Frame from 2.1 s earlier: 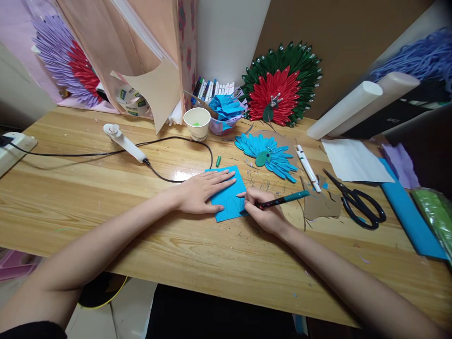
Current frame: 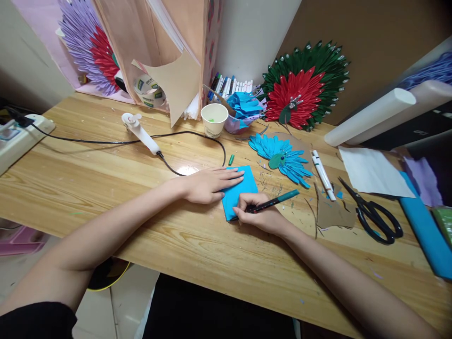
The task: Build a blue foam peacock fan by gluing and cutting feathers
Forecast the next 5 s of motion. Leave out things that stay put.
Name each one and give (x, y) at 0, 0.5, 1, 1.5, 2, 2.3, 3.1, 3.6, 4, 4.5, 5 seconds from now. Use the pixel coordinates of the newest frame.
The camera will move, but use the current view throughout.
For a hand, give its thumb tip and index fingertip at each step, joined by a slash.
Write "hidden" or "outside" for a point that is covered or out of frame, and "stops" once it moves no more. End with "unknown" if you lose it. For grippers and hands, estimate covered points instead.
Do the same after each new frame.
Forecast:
blue foam sheet: (237, 193) (237, 193) (237, 193) (237, 193) (237, 193) (237, 193) (241, 194) (272, 180) (273, 197) (257, 193) (253, 193)
black marker with teal end: (268, 204) (272, 207) (275, 208) (275, 201) (270, 205) (268, 208) (260, 183) (325, 199) (342, 212) (291, 202) (314, 216)
left hand: (224, 196)/(244, 180) (226, 196)/(245, 181) (225, 196)/(245, 180) (225, 196)/(246, 180) (225, 196)/(244, 181) (225, 196)/(244, 180) (225, 192)/(250, 177) (274, 188)/(266, 183) (272, 194)/(257, 190) (250, 193)/(252, 183) (251, 209)/(257, 185)
right hand: (233, 208)/(245, 215) (236, 196)/(245, 206) (239, 196)/(250, 206) (241, 204)/(254, 212) (232, 199)/(241, 208) (230, 204)/(240, 212) (250, 176)/(261, 172) (306, 177)/(320, 182) (314, 196)/(326, 195) (272, 188)/(286, 190) (281, 196)/(272, 191)

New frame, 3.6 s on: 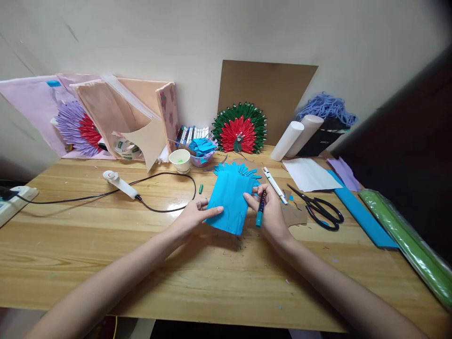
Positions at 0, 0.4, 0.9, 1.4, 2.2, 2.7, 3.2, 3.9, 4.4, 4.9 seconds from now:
blue foam sheet: (230, 201) (237, 216) (227, 214) (219, 212) stops
black marker with teal end: (261, 207) (276, 214) (251, 215) (263, 222) (258, 226) (261, 227) (260, 229) (260, 223) (267, 226) (258, 235)
left hand: (224, 207)/(225, 204) (227, 212)/(220, 212) (217, 216)/(218, 207) (221, 229)/(223, 207) stops
right hand: (244, 194)/(258, 195) (253, 207)/(266, 204) (235, 207)/(247, 206) (239, 212)/(234, 210) (234, 223)/(232, 221) (236, 233)/(235, 233) (236, 224)/(234, 223) (235, 220)/(235, 220) (241, 228)/(243, 231) (231, 228)/(231, 228)

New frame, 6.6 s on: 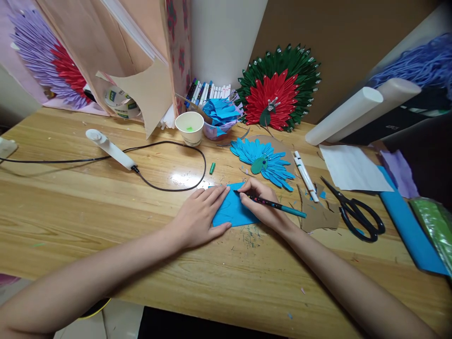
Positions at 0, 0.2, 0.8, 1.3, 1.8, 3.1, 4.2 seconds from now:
black marker with teal end: (270, 203) (272, 205) (271, 204) (282, 200) (272, 186) (277, 189) (277, 189)
right hand: (241, 194)/(241, 195) (242, 200)/(242, 201) (244, 190)/(244, 191) (250, 194)/(256, 201) (241, 179)/(248, 188) (246, 180)/(251, 193) (245, 185)/(255, 199)

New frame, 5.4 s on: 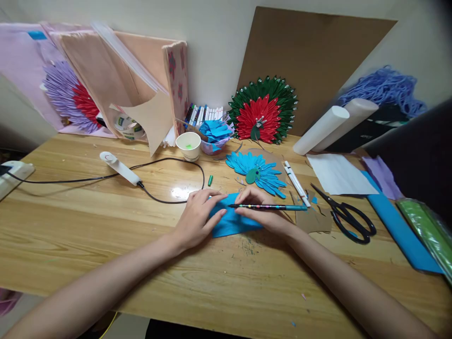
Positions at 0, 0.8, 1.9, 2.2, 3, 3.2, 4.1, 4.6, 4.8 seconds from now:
black marker with teal end: (267, 206) (264, 193) (285, 158) (214, 93) hidden hidden hidden hidden hidden
small green marker cap: (210, 180) (210, 180) (237, 169) hidden hidden hidden hidden hidden hidden
left hand: (225, 213)/(228, 198) (218, 198)/(216, 188) (230, 170)/(232, 168) (184, 163)/(184, 152) (172, 175)/(179, 165) (173, 176)/(180, 166) (178, 176)/(186, 175) stops
right hand: (236, 209)/(239, 204) (237, 192)/(240, 198) (258, 158)/(249, 163) (218, 101)/(210, 100) (204, 120)/(200, 125) (201, 117)/(198, 121) (199, 120)/(197, 116) (205, 127)/(203, 123) (204, 122)/(200, 120)

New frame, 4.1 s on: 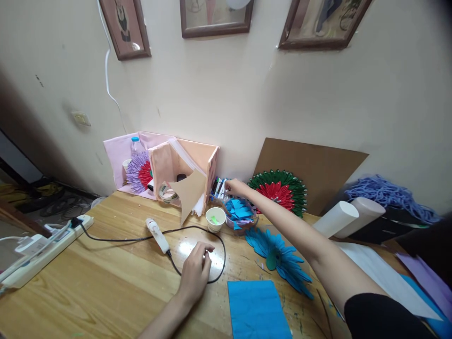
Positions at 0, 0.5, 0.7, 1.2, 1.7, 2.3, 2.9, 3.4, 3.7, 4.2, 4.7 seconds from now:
black marker with bright green end: hidden hidden hidden hidden hidden hidden (232, 217) (301, 286) outside (293, 302) (294, 307)
small blue marker cap: hidden hidden hidden hidden hidden hidden (241, 240) (275, 301) hidden hidden hidden
left hand: (208, 253)/(215, 253) (208, 254)/(215, 253) (207, 254)/(215, 253) (207, 254)/(215, 252) (209, 254)/(215, 254) (208, 254)/(214, 253) (227, 248)/(237, 249) (284, 309)/(288, 315) outside (260, 322)/(260, 327) (256, 326)/(259, 334)
right hand: (225, 193)/(224, 189) (229, 199)/(228, 195) (230, 196)/(226, 192) (228, 199)/(225, 196) (223, 192)/(221, 188) (214, 198)/(213, 192) (244, 233)/(231, 227) (296, 317)/(288, 295) outside/(295, 338) (267, 287)/(267, 285) (265, 291)/(267, 292)

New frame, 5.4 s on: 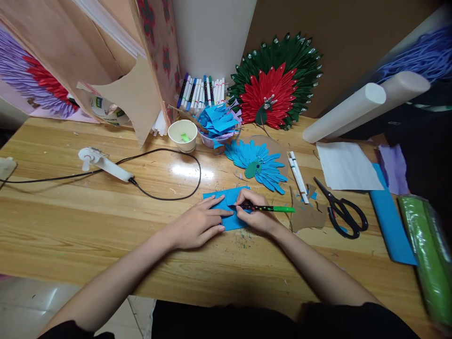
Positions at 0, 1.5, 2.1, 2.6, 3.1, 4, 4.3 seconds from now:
black marker with bright green end: (262, 208) (267, 211) (262, 209) (275, 205) (294, 221) (285, 211) (270, 179)
small blue marker cap: hidden hidden hidden hidden (211, 197) (245, 207) hidden
left hand: (224, 229)/(236, 225) (224, 229)/(233, 225) (224, 229)/(232, 225) (224, 222)/(228, 225) (219, 200)/(217, 202) (247, 214)/(235, 212) (246, 210)/(240, 216)
right hand: (235, 206)/(240, 209) (241, 208)/(246, 212) (238, 197)/(239, 198) (249, 192)/(250, 193) (270, 208)/(265, 201) (258, 210)/(256, 210) (252, 202)/(248, 207)

